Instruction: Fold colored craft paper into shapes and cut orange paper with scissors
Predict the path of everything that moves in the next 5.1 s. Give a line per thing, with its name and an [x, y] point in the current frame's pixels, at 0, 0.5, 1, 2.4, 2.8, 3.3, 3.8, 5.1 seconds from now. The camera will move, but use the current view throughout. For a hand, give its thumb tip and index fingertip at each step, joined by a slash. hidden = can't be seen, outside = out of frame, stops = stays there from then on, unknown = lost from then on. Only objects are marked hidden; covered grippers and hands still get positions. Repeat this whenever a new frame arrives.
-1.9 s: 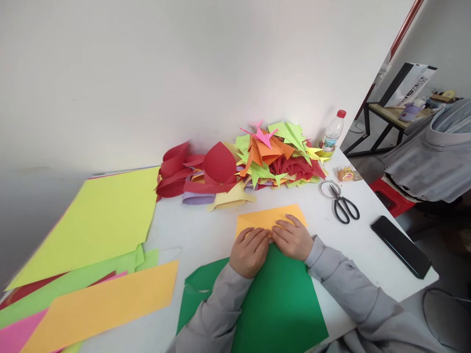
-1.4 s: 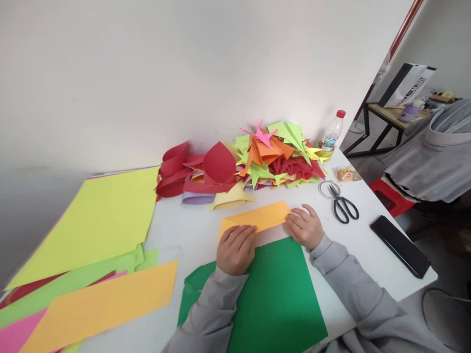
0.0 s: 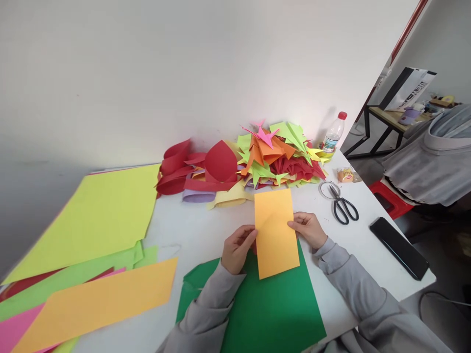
small folded orange paper: [276, 232] [276, 237] [276, 244] [277, 246] stops
left hand: [256, 230]/[258, 232] [258, 231]/[258, 227] [268, 252]/[269, 223] [263, 231]/[270, 236] [263, 231]/[268, 241] [261, 231]/[269, 239] [263, 232]/[267, 238] [261, 231]/[266, 236]
right hand: [287, 223]/[285, 222] [285, 228]/[283, 222] [283, 231]/[281, 228] [282, 230]/[283, 231] stops

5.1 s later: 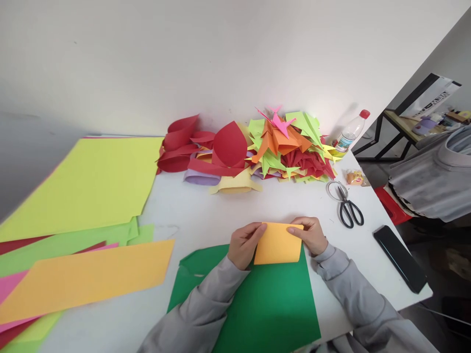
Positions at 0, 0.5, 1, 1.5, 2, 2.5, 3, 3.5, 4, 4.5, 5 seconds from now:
small folded orange paper: [279, 243] [278, 244] [284, 264] [286, 272] [285, 281] stops
left hand: [267, 225]/[270, 230] [266, 225]/[270, 230] [279, 237]/[272, 255] [282, 242]/[277, 258] [283, 246]/[275, 263] [282, 246]/[276, 262] [282, 245]/[276, 262] [283, 246]/[273, 264] stops
right hand: [287, 229]/[288, 230] [287, 229]/[288, 230] [288, 240]/[285, 237] [285, 246]/[288, 246] [283, 248]/[284, 248] [282, 247]/[283, 248] [283, 247]/[283, 248] [282, 248]/[284, 249] stops

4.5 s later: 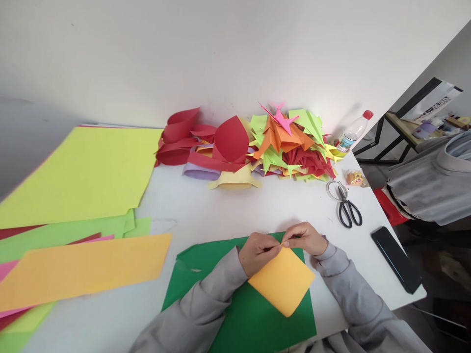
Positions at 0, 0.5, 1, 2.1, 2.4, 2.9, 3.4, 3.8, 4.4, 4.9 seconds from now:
small folded orange paper: [283, 280] [282, 281] [283, 279] [285, 242] [284, 242] [280, 240] [283, 236] [282, 233] [284, 230] [286, 226]
left hand: [281, 245]/[269, 261] [281, 245]/[270, 261] [284, 244]/[272, 260] [266, 221]/[262, 230] [272, 224]/[267, 235] [268, 223]/[255, 239] [271, 224]/[259, 239] [274, 226]/[260, 240] [273, 226]/[257, 241] [274, 228]/[257, 242]
right hand: [282, 246]/[282, 247] [281, 249]/[283, 248] [281, 243]/[285, 249] [298, 216]/[296, 225] [298, 215]/[295, 224] [297, 215]/[294, 225] [300, 213]/[297, 222] [300, 212]/[297, 220] [304, 210]/[301, 217] [306, 208]/[304, 215]

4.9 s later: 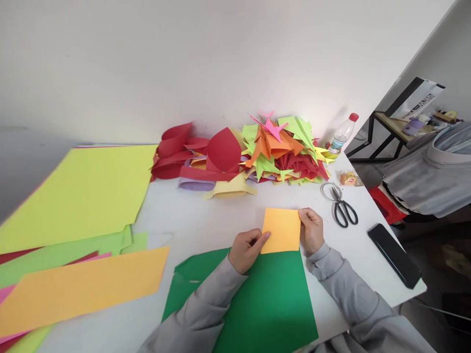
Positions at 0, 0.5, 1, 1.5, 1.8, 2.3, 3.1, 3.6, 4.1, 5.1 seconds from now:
small folded orange paper: [281, 230] [283, 227] [282, 225] [271, 245] [271, 243] [278, 240] [278, 250] [280, 247] [279, 245] [275, 288]
left hand: [269, 233]/[253, 248] [271, 234]/[252, 248] [263, 227]/[253, 254] [271, 234]/[269, 233] [270, 233]/[269, 233] [266, 228]/[269, 235] [260, 225]/[248, 249] [265, 227]/[257, 245] [261, 224]/[253, 244] [280, 246]/[266, 258]
right hand: [299, 211]/[299, 218] [302, 210]/[300, 216] [301, 209]/[300, 216] [287, 218]/[288, 226] [294, 213]/[287, 226] [283, 224]/[277, 230] [282, 229]/[276, 232] [284, 226]/[279, 230] [285, 224]/[279, 228] [278, 251]/[283, 253]

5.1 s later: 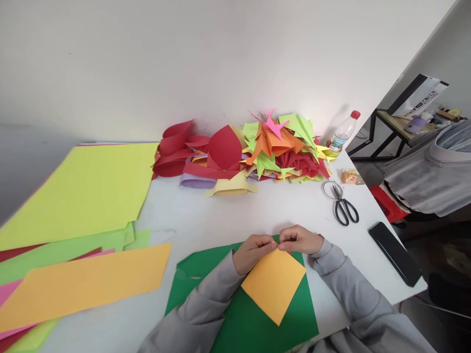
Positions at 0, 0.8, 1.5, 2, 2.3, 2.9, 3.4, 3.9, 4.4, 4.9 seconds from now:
small folded orange paper: [275, 284] [279, 280] [285, 277] [280, 278] [284, 269] [291, 254] [294, 246] [280, 272] [276, 275] [279, 278]
left hand: [280, 244]/[267, 256] [280, 243]/[273, 253] [279, 240]/[272, 251] [280, 243]/[270, 253] [277, 242]/[270, 251] [273, 238]/[267, 246] [269, 235]/[262, 243] [276, 241]/[271, 248] [280, 245]/[268, 254] [281, 246]/[269, 255]
right hand: [278, 248]/[283, 250] [274, 252]/[292, 251] [276, 246]/[289, 251] [275, 242]/[281, 249] [281, 230]/[285, 239] [291, 218]/[293, 225] [300, 211]/[302, 217] [281, 232]/[284, 239] [272, 243]/[280, 248] [274, 242]/[280, 248]

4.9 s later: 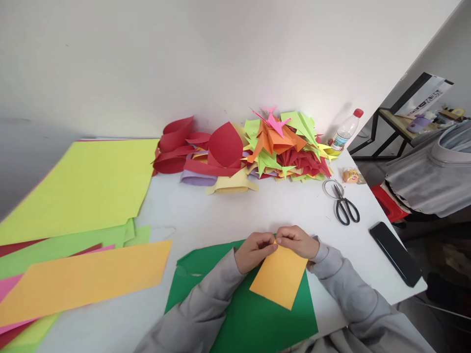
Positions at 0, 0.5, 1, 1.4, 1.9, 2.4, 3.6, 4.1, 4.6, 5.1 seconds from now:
small folded orange paper: [279, 277] [278, 277] [262, 259] [262, 258] [260, 257] [260, 265] [275, 283] [281, 278] [284, 266] [294, 249]
left hand: [281, 244]/[269, 254] [278, 239]/[268, 252] [258, 223]/[254, 234] [257, 222]/[252, 233] [256, 221]/[251, 231] [260, 224]/[254, 235] [281, 245]/[272, 255] [282, 241]/[273, 252] [280, 241]/[273, 249] [275, 238]/[269, 247]
right hand: [274, 240]/[280, 247] [273, 244]/[281, 248] [283, 237]/[288, 240] [284, 236]/[290, 239] [285, 234]/[291, 240] [286, 230]/[298, 241] [274, 251]/[284, 253] [277, 242]/[283, 248] [282, 231]/[285, 239] [296, 216]/[298, 222]

